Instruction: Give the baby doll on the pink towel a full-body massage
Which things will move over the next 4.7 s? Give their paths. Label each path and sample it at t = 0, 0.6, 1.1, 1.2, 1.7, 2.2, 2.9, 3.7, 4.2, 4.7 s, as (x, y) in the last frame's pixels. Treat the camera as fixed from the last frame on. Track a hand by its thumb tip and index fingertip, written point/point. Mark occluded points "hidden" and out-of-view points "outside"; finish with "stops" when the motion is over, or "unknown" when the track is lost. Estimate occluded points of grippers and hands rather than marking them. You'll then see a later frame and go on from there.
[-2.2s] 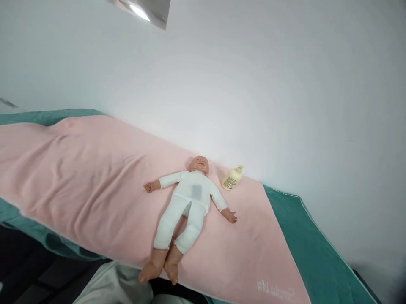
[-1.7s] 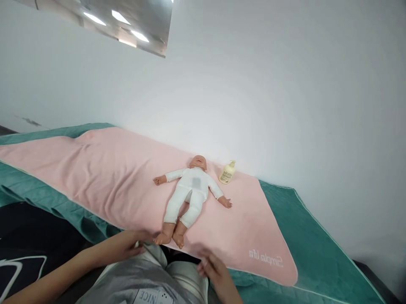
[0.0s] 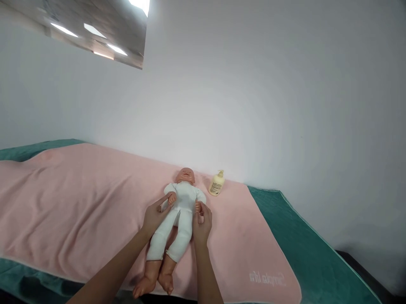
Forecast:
left hand: (172, 204)/(169, 194) (178, 206)/(180, 196) (141, 194)/(144, 196) (142, 194)/(144, 196) (161, 195)/(159, 190) (176, 204)/(179, 196) (144, 193)/(145, 192) (175, 205)/(181, 197) (140, 194)/(141, 193) (162, 196)/(159, 190)
right hand: (199, 210)/(201, 202) (188, 207)/(186, 198) (217, 212)/(219, 211) (216, 212)/(217, 212) (210, 205)/(213, 201) (189, 206)/(189, 197) (218, 211)/(215, 211) (188, 207)/(187, 198) (217, 209)/(215, 211) (204, 204)/(206, 200)

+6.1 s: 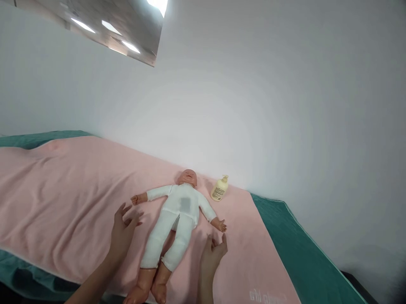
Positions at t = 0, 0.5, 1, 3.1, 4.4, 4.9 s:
baby doll with white cloth body: (181, 209) (181, 208) (180, 213) (179, 223) (178, 217) (180, 216)
left hand: (141, 212)/(126, 201) (160, 249)/(159, 223) (157, 264)/(163, 235) (172, 178)/(170, 177) (146, 222)/(144, 213) (166, 174)/(161, 173)

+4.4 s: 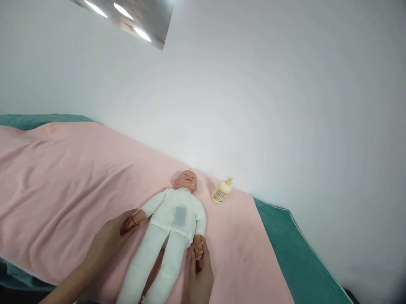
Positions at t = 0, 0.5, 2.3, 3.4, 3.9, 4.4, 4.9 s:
left hand: (138, 224)/(137, 213) (165, 172)/(160, 169) unknown
right hand: (195, 249)/(203, 239) (220, 194)/(217, 192) (208, 230)/(212, 221) (211, 188)/(210, 187) (201, 227)/(208, 218) (200, 240)/(207, 228) (208, 192)/(207, 190)

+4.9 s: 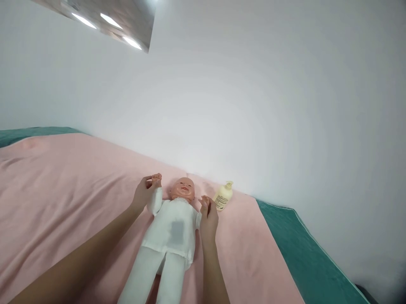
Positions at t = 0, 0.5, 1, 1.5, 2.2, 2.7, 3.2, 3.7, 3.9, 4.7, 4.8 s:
baby doll with white cloth body: (172, 235) (171, 236) (171, 236) (169, 235) (168, 241) (168, 241) (167, 243) (165, 246) (168, 240) (164, 249) (163, 249)
left hand: (160, 181)/(155, 179) (161, 182)/(159, 185) (154, 183)/(149, 180) (116, 230)/(107, 213) (107, 227)/(111, 215) (103, 228)/(112, 222) (101, 229)/(113, 222) (83, 245)/(93, 227) outside outside outside
right hand: (205, 201)/(204, 198) (206, 196)/(206, 195) (212, 205)/(214, 202) (216, 254)/(225, 245) (215, 258)/(222, 248) (219, 262)/(216, 257) (220, 269)/(213, 275) (214, 277)/(211, 273) (212, 277)/(211, 268) (216, 264)/(214, 254) (221, 254)/(217, 246)

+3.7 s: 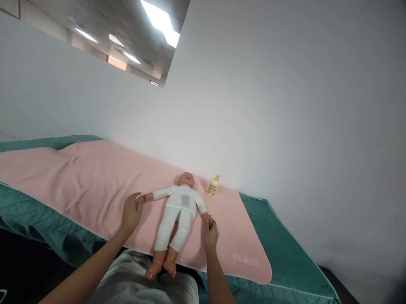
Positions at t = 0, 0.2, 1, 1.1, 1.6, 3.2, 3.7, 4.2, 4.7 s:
left hand: (141, 199)/(141, 194) (133, 234)/(134, 226) (151, 263)/(160, 246) (153, 251)/(161, 236) (174, 204)/(176, 197) (148, 264)/(158, 251) (169, 214)/(171, 206) (171, 221)/(174, 210) (152, 263)/(160, 251)
right hand: (208, 217)/(207, 220) (208, 218)/(206, 219) (209, 213)/(208, 213) (212, 208)/(210, 209) (189, 202)/(187, 196) (215, 211)/(214, 214) (196, 200)/(197, 196) (203, 201)/(203, 198) (215, 213)/(216, 215)

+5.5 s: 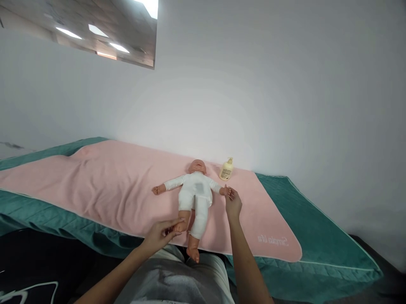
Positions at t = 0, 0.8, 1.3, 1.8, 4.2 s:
left hand: (179, 231)/(184, 219) (190, 213)/(193, 203) (181, 242)/(186, 226) (176, 250)/(182, 238) (178, 221)/(183, 212)
right hand: (226, 191)/(227, 187) (222, 190)/(223, 186) (234, 200)/(233, 201) (232, 196)/(231, 199) (231, 186)/(230, 185)

